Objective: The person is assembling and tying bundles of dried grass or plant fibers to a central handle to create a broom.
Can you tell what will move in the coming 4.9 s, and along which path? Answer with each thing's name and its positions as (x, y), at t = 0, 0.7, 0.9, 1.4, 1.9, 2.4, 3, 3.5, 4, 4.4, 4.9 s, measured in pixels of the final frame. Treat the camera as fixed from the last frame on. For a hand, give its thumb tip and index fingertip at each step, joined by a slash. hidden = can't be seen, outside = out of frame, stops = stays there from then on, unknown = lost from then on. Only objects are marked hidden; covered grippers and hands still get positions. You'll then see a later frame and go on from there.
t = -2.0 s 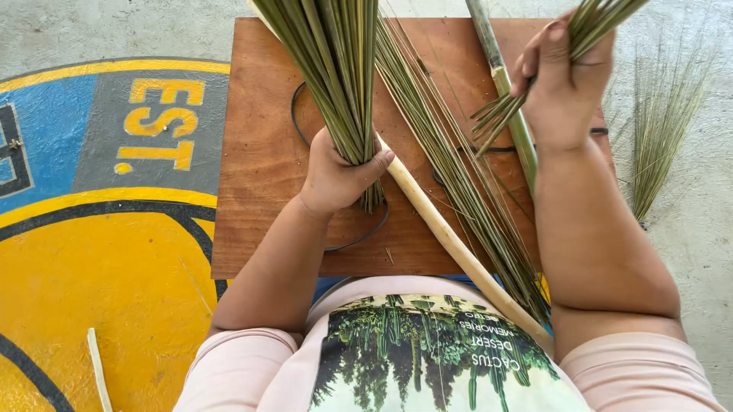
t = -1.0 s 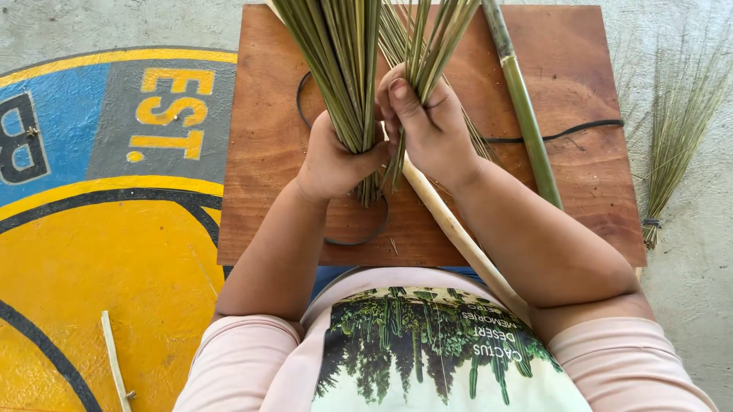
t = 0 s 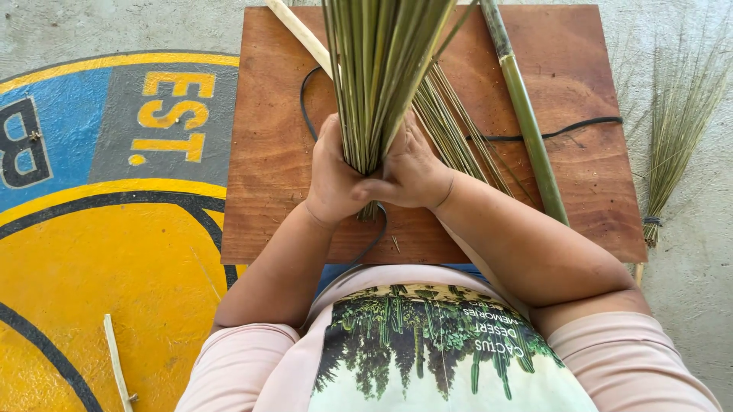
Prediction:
thick bundle of green broom fibers: (372, 69) (393, 64) (402, 60) (401, 61) (518, 61) (420, 72) (395, 50) (387, 59) (387, 48) (393, 100) (384, 33)
black rubber strip: (302, 94) (302, 94) (302, 94) (302, 94) (331, 132) (242, 113) (252, 132) stops
left hand: (391, 158)/(365, 112) (403, 152)/(390, 102) (404, 146)/(390, 91) (402, 187)/(385, 94) (367, 177)/(378, 174) (283, 142)/(243, 151) (452, 80)/(421, 42) (430, 88)/(423, 7) (439, 68)/(413, 43) (474, 51)/(450, 27) (439, 22)/(419, 39)
right hand: (355, 197)/(366, 104) (342, 121)/(356, 110) (344, 116)/(355, 107) (357, 140)/(363, 118) (454, 77)/(479, 34) (365, 168)/(374, 150) (357, 172)/(355, 146) (368, 151)/(364, 123) (350, 174)/(355, 133) (350, 164)/(362, 157) (344, 155)/(368, 91)

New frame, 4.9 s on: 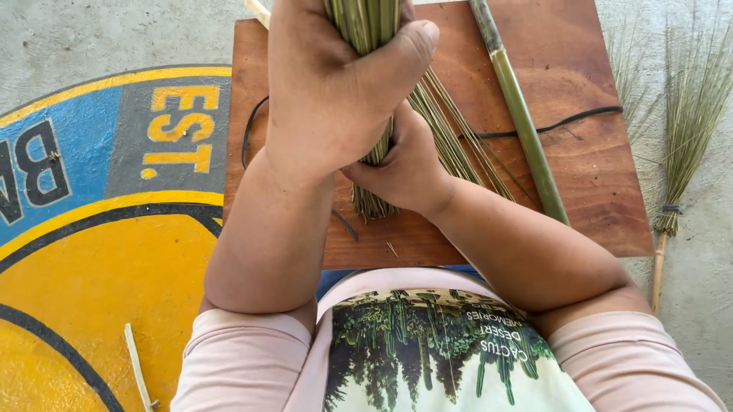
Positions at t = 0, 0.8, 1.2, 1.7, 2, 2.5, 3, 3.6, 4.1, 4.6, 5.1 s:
thick bundle of green broom fibers: (369, 40) (368, 104) (360, 60) (214, 75) (274, 96) (280, 96) (270, 99) (273, 97) (267, 93) stops
green bamboo pole: (520, 114) (520, 114) (520, 114) (520, 114) (516, 115) (502, 117) (422, 152) (555, 219) (551, 226) (538, 222) (513, 207)
left hand: (419, 29)/(399, 47) (423, 10)/(413, 38) (418, 75)/(387, 55) (87, 1)/(121, 29) (239, 46)/(242, 66) (282, 74)/(284, 78) (269, 75)/(278, 86) (273, 78)/(270, 70) (277, 95)/(265, 69) (266, 94)/(265, 67) (244, 75)/(266, 71)
right hand: (339, 161)/(360, 97) (336, 151)/(351, 88) (337, 142)/(339, 93) (504, 116)/(525, 74) (500, 114)/(524, 85) (515, 118)/(530, 90) (504, 187)/(498, 143) (582, 245)/(576, 208) (568, 251)/(562, 220) (558, 246)/(551, 216) (538, 237)/(532, 197)

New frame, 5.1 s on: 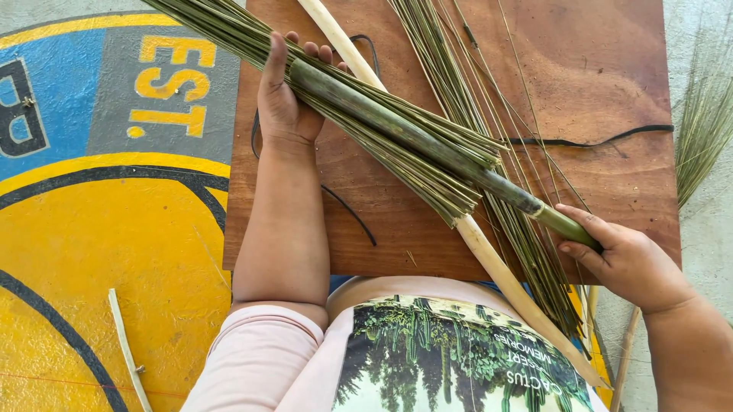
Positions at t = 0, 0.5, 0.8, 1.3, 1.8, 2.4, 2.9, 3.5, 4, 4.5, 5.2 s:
thick bundle of green broom fibers: (286, 64) (291, 64) (282, 62) (273, 62) (277, 52) (292, 69) (284, 67) (290, 70) (289, 77) (279, 64) (277, 68)
green bamboo pole: (584, 237) (622, 254) (606, 239) (628, 244) (642, 242) (662, 247) (650, 244) (669, 243) (660, 240) (665, 245) (646, 235)
left hand: (267, 40)/(289, 37) (321, 58)/(295, 39) (321, 59)/(293, 43) (321, 61)/(292, 48) (295, 62)/(308, 35) (315, 66)/(313, 62) (322, 64)/(319, 65) (321, 66)/(319, 66) (319, 70)/(314, 70) (313, 79)/(317, 46) (316, 76)/(320, 60)
right hand: (563, 249)/(562, 206) (495, 245)/(541, 166) (413, 220)/(388, 180) (415, 145)/(402, 72) (399, 161)/(415, 108) (391, 135)/(405, 113) (397, 135)/(409, 109) (399, 140)/(398, 103) (388, 204)/(400, 101) (409, 171)/(415, 113) (414, 164)/(421, 128)

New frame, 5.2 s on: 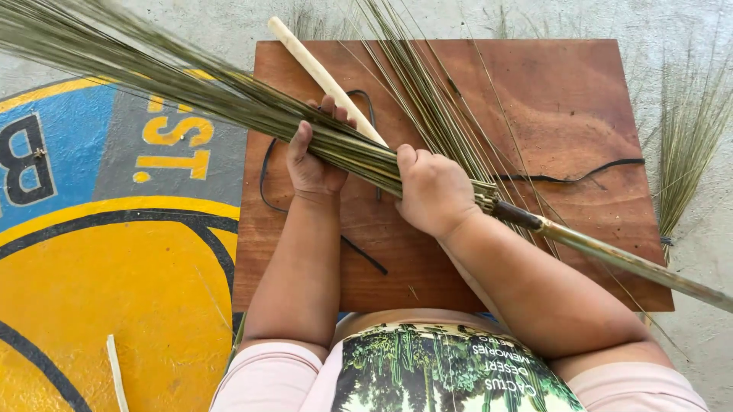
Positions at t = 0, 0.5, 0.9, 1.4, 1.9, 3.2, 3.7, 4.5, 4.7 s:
thick bundle of green broom fibers: (275, 114) (279, 117) (277, 110) (277, 117) (273, 127) (274, 130) (282, 106) (272, 125) (272, 125)
green bamboo pole: (601, 251) (600, 246) (612, 249) (606, 245) (618, 235) (606, 231) (620, 231) (607, 225) (608, 225)
left hand: (310, 120)/(313, 105) (322, 114)/(313, 109) (307, 116)/(315, 97) (320, 117)/(313, 111) (318, 122)/(313, 124) (323, 120)/(321, 125) (295, 116)/(319, 87) (316, 113)/(315, 118) (318, 113)/(315, 119)
right hand: (403, 193)/(407, 161) (404, 205)/(400, 145) (409, 193)/(419, 159) (405, 197)/(402, 134) (423, 181)/(414, 155) (409, 194)/(404, 127) (421, 186)/(423, 135) (407, 161)/(384, 126) (408, 163)/(387, 130)

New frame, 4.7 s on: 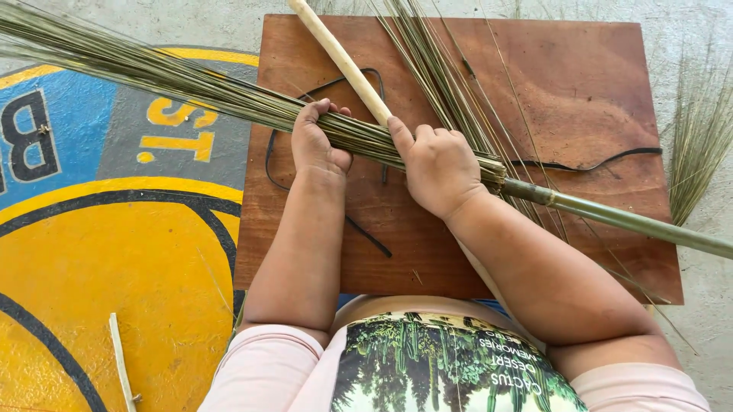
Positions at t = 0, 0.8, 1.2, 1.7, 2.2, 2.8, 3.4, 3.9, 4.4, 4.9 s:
thick bundle of green broom fibers: (278, 112) (277, 125) (280, 101) (289, 76) (288, 114) (270, 117) (274, 104) (272, 111) stops
green bamboo pole: (619, 219) (622, 224) (630, 210) (633, 208) (637, 208) (617, 210) (615, 201) (610, 199) (590, 195) (676, 224)
left hand: (324, 102)/(321, 108) (322, 112)/(323, 115) (314, 102)/(318, 96) (283, 99)/(325, 84) (314, 113)/(333, 91) (315, 107)/(321, 112) (314, 111)/(325, 72) (328, 106)/(319, 103) stops
right hand: (415, 153)/(394, 119) (404, 155)/(383, 113) (414, 147)/(403, 120) (418, 142)/(411, 105) (405, 167)/(396, 126) (408, 156)/(391, 110) (410, 155)/(410, 117) (388, 181)/(395, 104) (512, 163)/(544, 159) (498, 125)/(491, 133)

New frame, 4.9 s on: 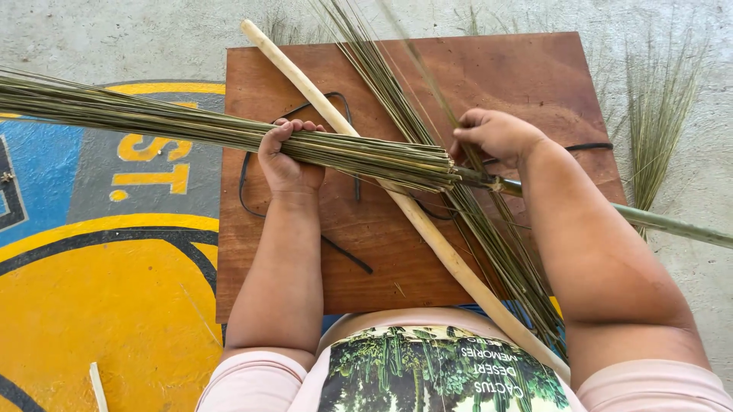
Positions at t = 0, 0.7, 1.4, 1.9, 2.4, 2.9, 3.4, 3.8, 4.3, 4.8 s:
thick bundle of green broom fibers: (235, 134) (246, 125) (249, 130) (240, 132) (242, 132) (239, 130) (244, 135) (246, 131) stops
green bamboo pole: (624, 214) (564, 234) (525, 229) (629, 282) (605, 276) (588, 268) (546, 247) (571, 250) (620, 270) (617, 269)
few thin green fiber strands: (447, 109) (612, 8) (551, 23) (329, 103) (267, 112) (264, 111) hidden hidden hidden hidden
left hand: (288, 124)/(282, 124) (300, 124)/(294, 122) (297, 130)/(292, 126) (284, 123)/(289, 131) (281, 124)/(294, 135) (277, 123)/(295, 126) stops
right hand: (457, 132)/(452, 140) outside (536, 35)/(524, 42) (364, 137)/(371, 148) (337, 150)/(324, 131) (323, 144)/(306, 123) (320, 151)/(306, 135) (327, 188)/(322, 145) (399, 186)/(401, 164) (411, 177)/(414, 168)

